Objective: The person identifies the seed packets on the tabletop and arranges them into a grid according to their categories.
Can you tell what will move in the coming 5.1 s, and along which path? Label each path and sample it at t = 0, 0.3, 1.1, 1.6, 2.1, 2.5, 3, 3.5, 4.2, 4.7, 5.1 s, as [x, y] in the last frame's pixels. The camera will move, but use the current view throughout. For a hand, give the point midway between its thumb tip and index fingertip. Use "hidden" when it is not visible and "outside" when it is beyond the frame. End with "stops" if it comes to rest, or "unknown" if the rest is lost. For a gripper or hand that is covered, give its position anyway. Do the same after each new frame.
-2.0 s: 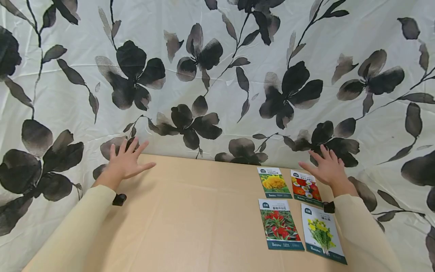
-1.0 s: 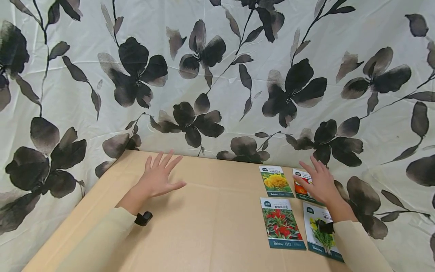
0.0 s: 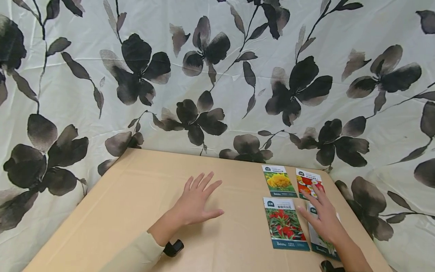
left hand: [221, 197] [229, 205] [254, 218] [269, 227] [289, 229] [295, 229] [299, 229] [302, 231] [300, 233] stops
right hand: [300, 202] [307, 215] [311, 227] stops

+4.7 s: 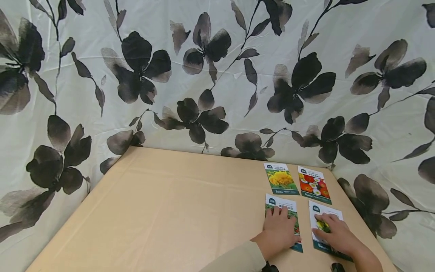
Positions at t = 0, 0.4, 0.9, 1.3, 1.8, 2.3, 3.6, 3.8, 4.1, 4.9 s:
red balsam flower seed packet: [283, 222] [282, 222] [277, 222] [274, 221] [268, 219] [263, 218] [248, 215] [247, 215] [246, 215] [238, 214]
left hand: [300, 233] [299, 233] [295, 232] [291, 231] [284, 229] [280, 228] [263, 224] [262, 225] [261, 225] [251, 224]

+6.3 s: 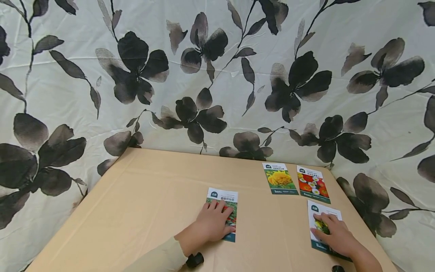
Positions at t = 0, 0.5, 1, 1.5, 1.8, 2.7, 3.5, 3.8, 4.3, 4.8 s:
red balsam flower seed packet: [220, 214] [214, 212] [209, 212] [205, 213] [202, 212] stops
white seed packet with yellow-flowered greens: [328, 230] [328, 230] [328, 230] [328, 230] [328, 230] [328, 230] [328, 230] [325, 231] [324, 230] [319, 231]
left hand: [233, 222] [228, 220] [223, 219] [218, 219] [215, 218] stops
right hand: [313, 224] [312, 224] [312, 224] [312, 224] [312, 224] [312, 224] [312, 224] [309, 225] [307, 225] [302, 226]

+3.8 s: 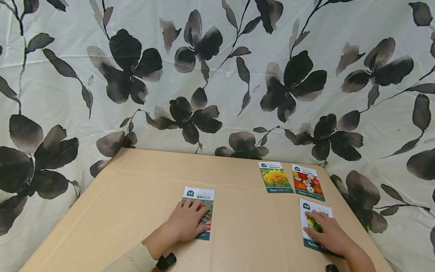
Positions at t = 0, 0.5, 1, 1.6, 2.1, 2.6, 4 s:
white seed packet with yellow-flowered greens: [320, 228] [319, 228] [314, 228] [306, 228] [300, 226] [289, 224] [283, 222]
right hand: [304, 223] [303, 223] [298, 224] [290, 225] [283, 225] [274, 223] [267, 222]

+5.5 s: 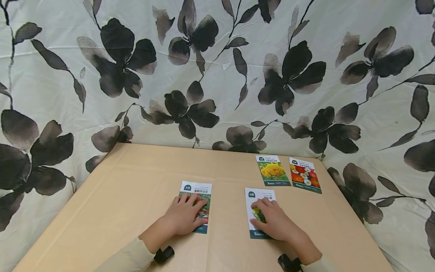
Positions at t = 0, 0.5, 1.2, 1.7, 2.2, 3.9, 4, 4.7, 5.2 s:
white seed packet with yellow-flowered greens: [264, 214] [258, 214] [251, 213] [247, 213] [244, 213] stops
right hand: [248, 217] [242, 216] [235, 216] [232, 216] [229, 217] stops

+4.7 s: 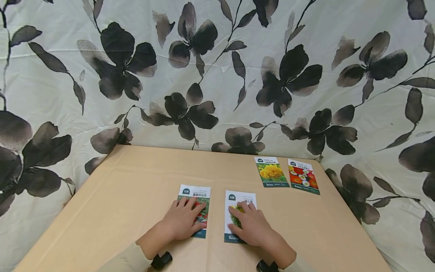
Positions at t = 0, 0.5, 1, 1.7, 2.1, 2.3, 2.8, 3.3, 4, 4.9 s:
right hand: [226, 220] [227, 220] [227, 219] [229, 215] [233, 207] [236, 202] [243, 193] [250, 182] [259, 171] [264, 169]

